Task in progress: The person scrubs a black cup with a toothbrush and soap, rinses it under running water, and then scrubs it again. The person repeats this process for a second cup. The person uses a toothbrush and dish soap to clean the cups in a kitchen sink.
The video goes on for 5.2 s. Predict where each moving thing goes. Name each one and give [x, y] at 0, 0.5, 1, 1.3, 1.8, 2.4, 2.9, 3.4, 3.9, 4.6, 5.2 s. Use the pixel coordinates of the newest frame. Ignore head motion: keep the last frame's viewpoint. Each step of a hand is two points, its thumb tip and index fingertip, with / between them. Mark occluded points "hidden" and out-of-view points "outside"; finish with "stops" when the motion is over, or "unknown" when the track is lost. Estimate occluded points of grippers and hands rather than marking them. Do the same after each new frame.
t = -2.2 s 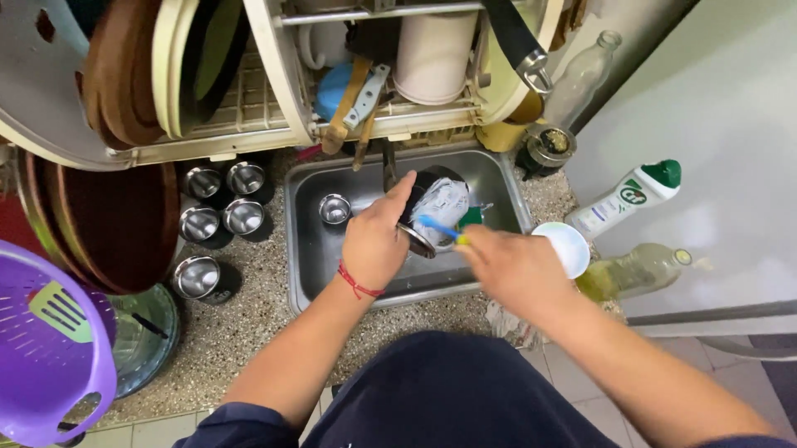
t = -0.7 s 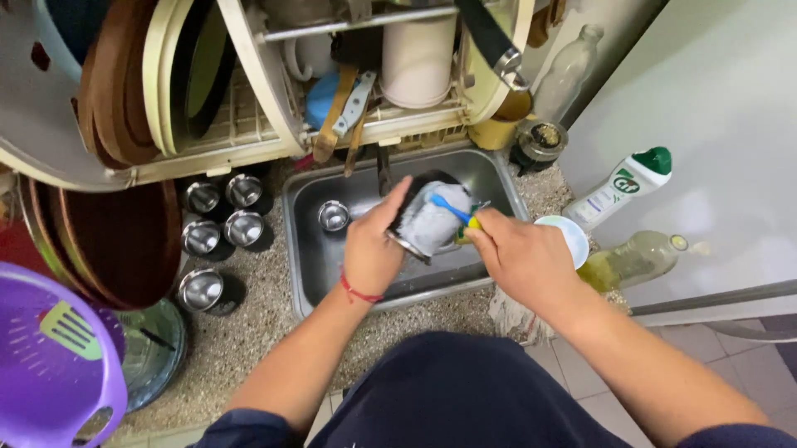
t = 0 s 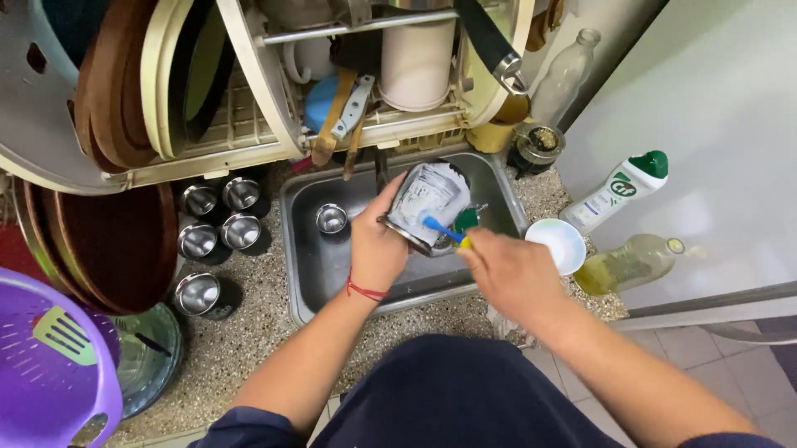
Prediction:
black cup with white logo: [426, 205] [424, 211] [427, 212] [426, 210] [427, 212] [427, 211] [425, 220] [439, 222] [440, 219] [444, 230] [407, 234]
blue and yellow toothbrush: [461, 239] [477, 222] [479, 218] [460, 236] [475, 214] [466, 226] [477, 222] [472, 248] [472, 244] [488, 231] [498, 269]
left hand: [414, 205]/[406, 176] [411, 211]/[405, 181] [409, 212]/[406, 179] [399, 215]/[403, 178] [388, 221]/[403, 180] [391, 218]/[406, 178] [417, 222]/[411, 197] [429, 226]/[427, 213] [416, 222]/[417, 195] [405, 240]/[425, 204] [393, 241]/[390, 228]
right hand: [463, 250]/[469, 243] [481, 234]/[490, 230] [479, 229]/[489, 223] [463, 245]/[469, 244] [476, 226]/[482, 221] [472, 238]/[474, 236] [477, 235]/[486, 228] [481, 255]/[484, 259] [482, 249]/[486, 257] [491, 239]/[497, 243] [497, 276]/[502, 277]

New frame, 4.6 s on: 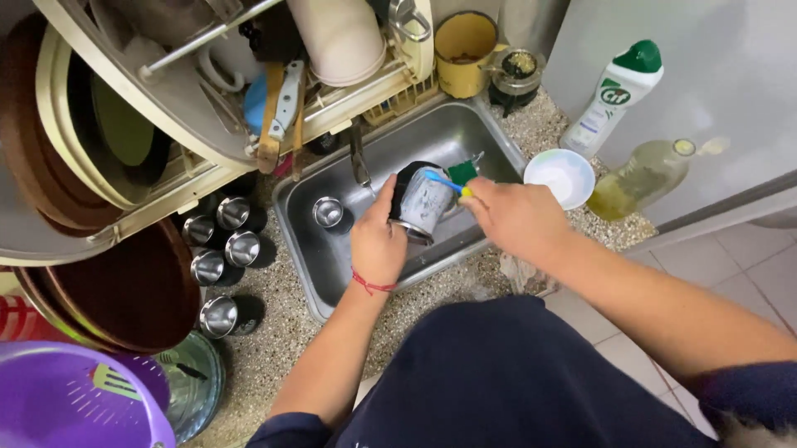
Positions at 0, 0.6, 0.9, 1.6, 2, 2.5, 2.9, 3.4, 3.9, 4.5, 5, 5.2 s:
black cup with white logo: [421, 200] [407, 207] [383, 201] [377, 201] [378, 202] [374, 197] [370, 197] [374, 197] [381, 201] [385, 201] [379, 189] [378, 189]
blue and yellow toothbrush: [462, 190] [497, 221] [484, 222] [406, 192] [405, 201] [398, 204] [395, 214] [397, 217] [402, 219] [405, 222] [397, 213] [400, 212]
left hand: [386, 221]/[393, 178] [393, 217]/[388, 204] [371, 211]/[366, 192] [367, 198]/[365, 182] [352, 196]/[347, 181] [333, 188]/[341, 176] [335, 181]/[343, 166] [383, 190]/[343, 162] [380, 186]/[365, 175] [364, 188]/[369, 173] [386, 186]/[371, 177] [392, 189]/[352, 164]
right hand: [465, 199]/[476, 200] [496, 229]/[504, 228] [482, 228]/[482, 232] [397, 167]/[390, 171] [395, 172]/[391, 183] [391, 182]/[382, 190] [391, 189]/[378, 195] [392, 193]/[386, 196] [398, 194]/[395, 193] [398, 186]/[394, 199] [390, 172]/[385, 181] [393, 176]/[386, 183]

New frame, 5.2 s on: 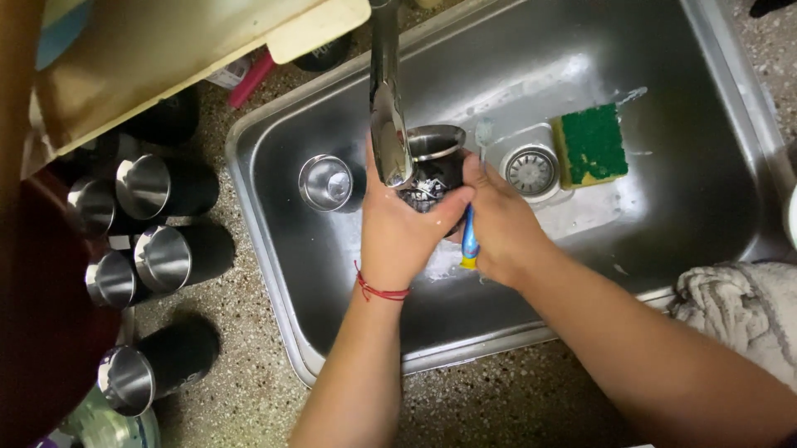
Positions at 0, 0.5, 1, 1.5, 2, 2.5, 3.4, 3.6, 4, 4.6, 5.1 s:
black cup with white logo: [433, 177] [442, 170] [422, 183] [418, 186] [443, 182] [444, 173] [427, 154] [432, 187] [425, 220] [442, 174] [440, 158]
blue and yellow toothbrush: [471, 227] [481, 217] [463, 203] [483, 177] [504, 174] [499, 167] [459, 203] [471, 196] [466, 209] [479, 212] [473, 200]
left hand: [468, 190]/[382, 116] [466, 196]/[401, 113] [381, 155]/[402, 150] [393, 185]/[393, 150] [410, 170]/[413, 141] [432, 176]/[419, 141] [444, 174]/[390, 113] [417, 175]/[400, 138] [421, 181]/[417, 182] [421, 159]/[377, 116] [454, 169]/[426, 133]
right hand: [470, 151]/[448, 156] [470, 132]/[451, 159] [425, 174]/[430, 149] [459, 179]/[436, 142] [471, 140]/[454, 128] [463, 153]/[440, 131] [461, 143]/[435, 174] [459, 147]/[465, 173] [414, 174]/[427, 198] [476, 142]/[447, 159] [486, 134]/[457, 153]

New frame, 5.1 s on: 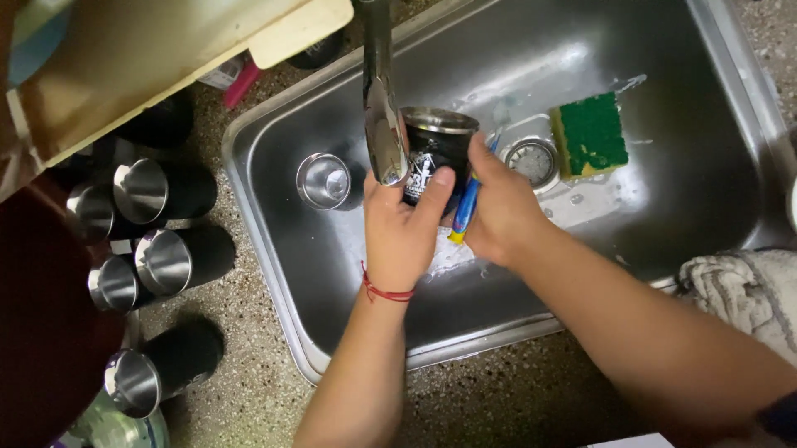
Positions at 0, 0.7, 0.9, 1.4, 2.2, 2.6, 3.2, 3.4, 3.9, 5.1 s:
black cup with white logo: [435, 158] [436, 179] [437, 186] [452, 171] [453, 169] [505, 189] [528, 213] [526, 211] [530, 206] [518, 207]
blue and yellow toothbrush: [470, 199] [472, 209] [472, 226] [489, 176] [484, 228] [585, 192] [607, 257] [609, 259] [573, 267] outside
left hand: [448, 170]/[419, 134] [397, 163]/[402, 158] [388, 167]/[411, 178] [489, 207]/[414, 126] [484, 211]/[446, 152] [531, 265]/[496, 148] [534, 288]/[541, 166] [533, 290]/[542, 169] [529, 285]/[517, 155] [534, 277]/[531, 181]
right hand: [480, 132]/[452, 152] [468, 163]/[453, 173] [472, 167]/[459, 187] [511, 125]/[498, 126] [481, 159]/[451, 182] [559, 188]/[550, 226] [625, 256]/[608, 258] [615, 271]/[613, 274] [575, 279]/[582, 281] outside

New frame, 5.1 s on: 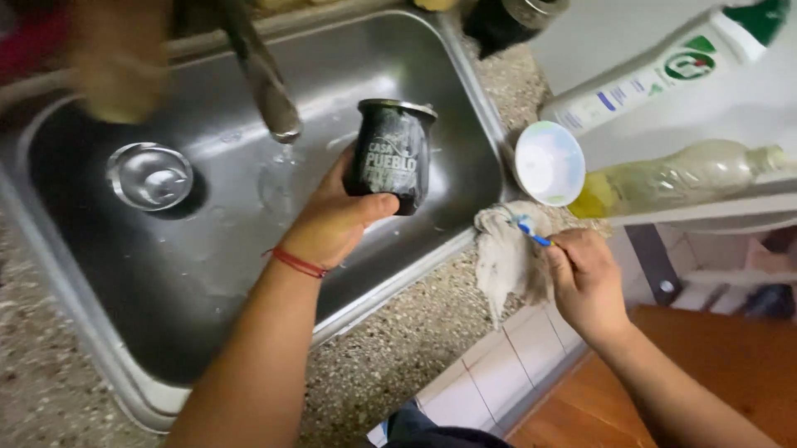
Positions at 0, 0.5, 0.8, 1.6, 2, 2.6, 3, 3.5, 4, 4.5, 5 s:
black cup with white logo: [390, 156] [401, 165] [399, 162] [397, 166] [397, 170] [401, 172] [402, 172] [401, 168] [406, 172] stops
blue and yellow toothbrush: [545, 243] [509, 285] [509, 285] [509, 285] [509, 285] [509, 285] [509, 285] [509, 285] [538, 261] [476, 201] [459, 210]
clear bottle of yellow dish soap: [673, 179] [673, 179] [673, 179] [648, 173] [544, 159] [548, 182] [683, 198] [650, 199] stops
left hand: [411, 204]/[394, 139] [423, 223]/[405, 146] [418, 217]/[400, 141] [408, 218]/[392, 137] [409, 220]/[401, 143] [404, 220]/[407, 149] [405, 222]/[412, 152] [406, 219]/[400, 148] [415, 225]/[395, 134] [415, 228]/[408, 143] [415, 231]/[405, 141]
right hand: [547, 247]/[542, 245] [570, 253]/[631, 237] [588, 245]/[640, 237] [670, 209]/[666, 156] [603, 158]/[575, 122] [580, 226]/[575, 160] [646, 224]/[690, 186] [634, 231]/[661, 229] [546, 276]/[537, 280] [484, 218]/[481, 204] [465, 226]/[462, 197]

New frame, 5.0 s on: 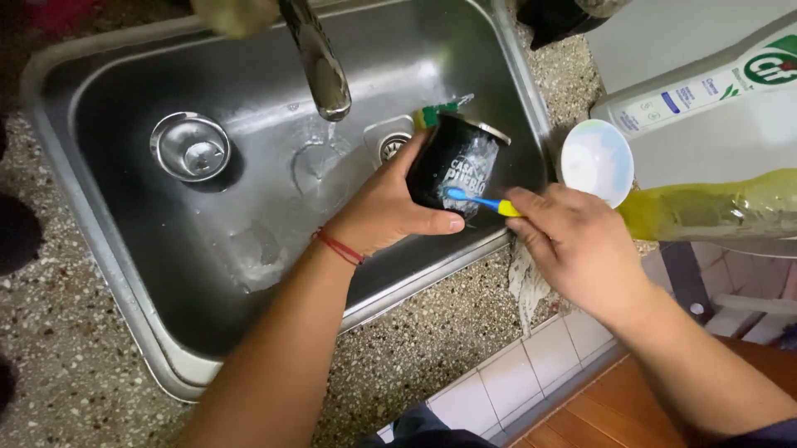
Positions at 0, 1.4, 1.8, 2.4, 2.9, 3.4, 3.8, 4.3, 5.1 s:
blue and yellow toothbrush: [504, 207] [514, 207] [532, 187] [499, 233] [514, 209] [521, 200] [503, 219] [488, 231] [526, 210]
left hand: [460, 224]/[455, 129] [471, 240]/[469, 149] [445, 208]/[461, 169] [454, 229]/[462, 158] [462, 247]/[466, 158] [463, 248]/[465, 152] [462, 241]/[461, 144] [457, 242]/[455, 147] [454, 232]/[469, 155]
right hand: [510, 223]/[509, 192] [517, 228]/[512, 207] [536, 202]/[529, 182] [504, 244]/[493, 227] [519, 231]/[518, 209] [534, 222]/[531, 198] [508, 236]/[506, 220] [494, 245]/[501, 232] [522, 234]/[542, 242]

